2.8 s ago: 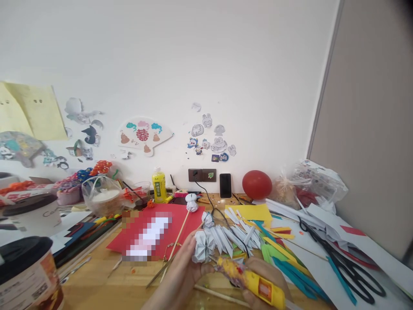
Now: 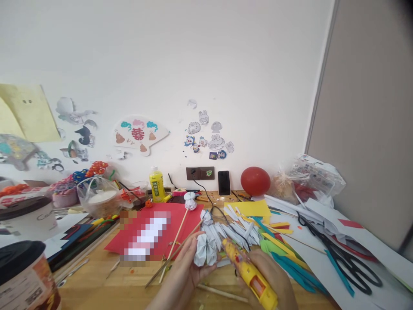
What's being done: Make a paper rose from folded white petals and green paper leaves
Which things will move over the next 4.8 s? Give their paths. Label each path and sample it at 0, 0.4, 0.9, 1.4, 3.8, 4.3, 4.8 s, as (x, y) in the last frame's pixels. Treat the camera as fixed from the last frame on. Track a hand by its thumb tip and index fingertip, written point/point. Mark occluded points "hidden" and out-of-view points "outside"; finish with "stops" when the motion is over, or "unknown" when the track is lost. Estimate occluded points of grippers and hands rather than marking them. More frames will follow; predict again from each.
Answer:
white and green paper rose: (206, 249) (215, 257) (221, 266) (220, 269) (203, 254) stops
yellow hot glue gun: (250, 276) (250, 266) (245, 278) (246, 282) (249, 290) (254, 286) (243, 291)
left hand: (200, 237)/(205, 233) (219, 264)/(215, 240) (224, 273)/(219, 248) (224, 275)/(221, 253) (206, 271)/(199, 242) (199, 266)/(200, 243) (202, 263)/(202, 238)
right hand: (238, 276)/(240, 265) (234, 271)/(238, 249) (228, 279)/(230, 253) (232, 284)/(231, 255) (233, 288)/(235, 289) (248, 298)/(245, 296) (235, 297)/(252, 300)

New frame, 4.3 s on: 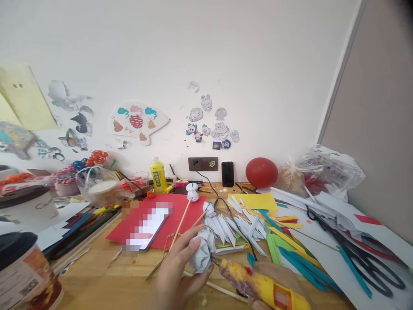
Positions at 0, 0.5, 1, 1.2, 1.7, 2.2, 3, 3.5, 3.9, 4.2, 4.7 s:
white and green paper rose: (202, 250) (205, 247) (205, 246) (204, 247) (205, 247) (207, 248) (208, 247) (207, 247) (207, 246) (202, 241) (187, 220)
left hand: (202, 262)/(203, 240) (205, 259)/(204, 234) (207, 259)/(204, 234) (205, 260)/(203, 235) (206, 260)/(203, 235) (206, 264)/(203, 238) (207, 266)/(205, 242) (207, 265)/(204, 241) (199, 260)/(209, 245) (195, 254)/(199, 237) (193, 228)/(182, 210)
right hand: (257, 303)/(252, 296) (243, 301)/(260, 301) (241, 304)/(259, 304) (241, 309)/(256, 303) (242, 303)/(257, 304) (256, 297)/(263, 308) (243, 302)/(263, 305) (244, 297)/(267, 308) unknown

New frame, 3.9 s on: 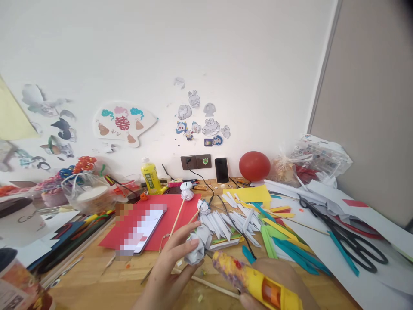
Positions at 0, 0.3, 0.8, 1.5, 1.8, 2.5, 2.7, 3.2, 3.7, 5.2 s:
white and green paper rose: (197, 245) (192, 240) (177, 220) (180, 222) (181, 224) (195, 241) (197, 247) (196, 247) (193, 246) (184, 276)
yellow hot glue gun: (249, 280) (254, 277) (262, 238) (272, 242) stops
wooden stick: hidden hidden hidden hidden hidden (266, 280) (260, 282) (256, 281) (250, 281) hidden
left hand: (192, 259)/(198, 244) (187, 253)/(188, 237) (183, 228)/(172, 210) (171, 219)/(177, 206) (170, 220)/(180, 211) (187, 243)/(195, 220) (190, 250)/(198, 227) (190, 249)/(198, 228) (190, 249)/(197, 229) outside/(197, 229)

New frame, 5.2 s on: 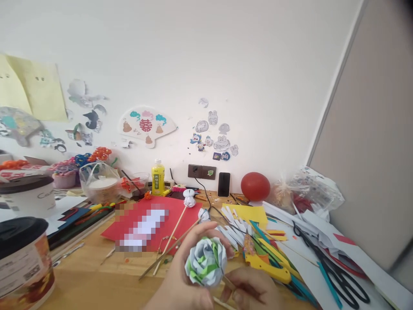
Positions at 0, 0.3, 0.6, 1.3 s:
white and green paper rose: (206, 262) (204, 216) (208, 197) (207, 205)
wooden stick: hidden (243, 274) (242, 260) (235, 251)
left hand: (207, 307)/(214, 228) (208, 215)/(211, 201) (207, 191)/(212, 186) (222, 213)/(216, 193)

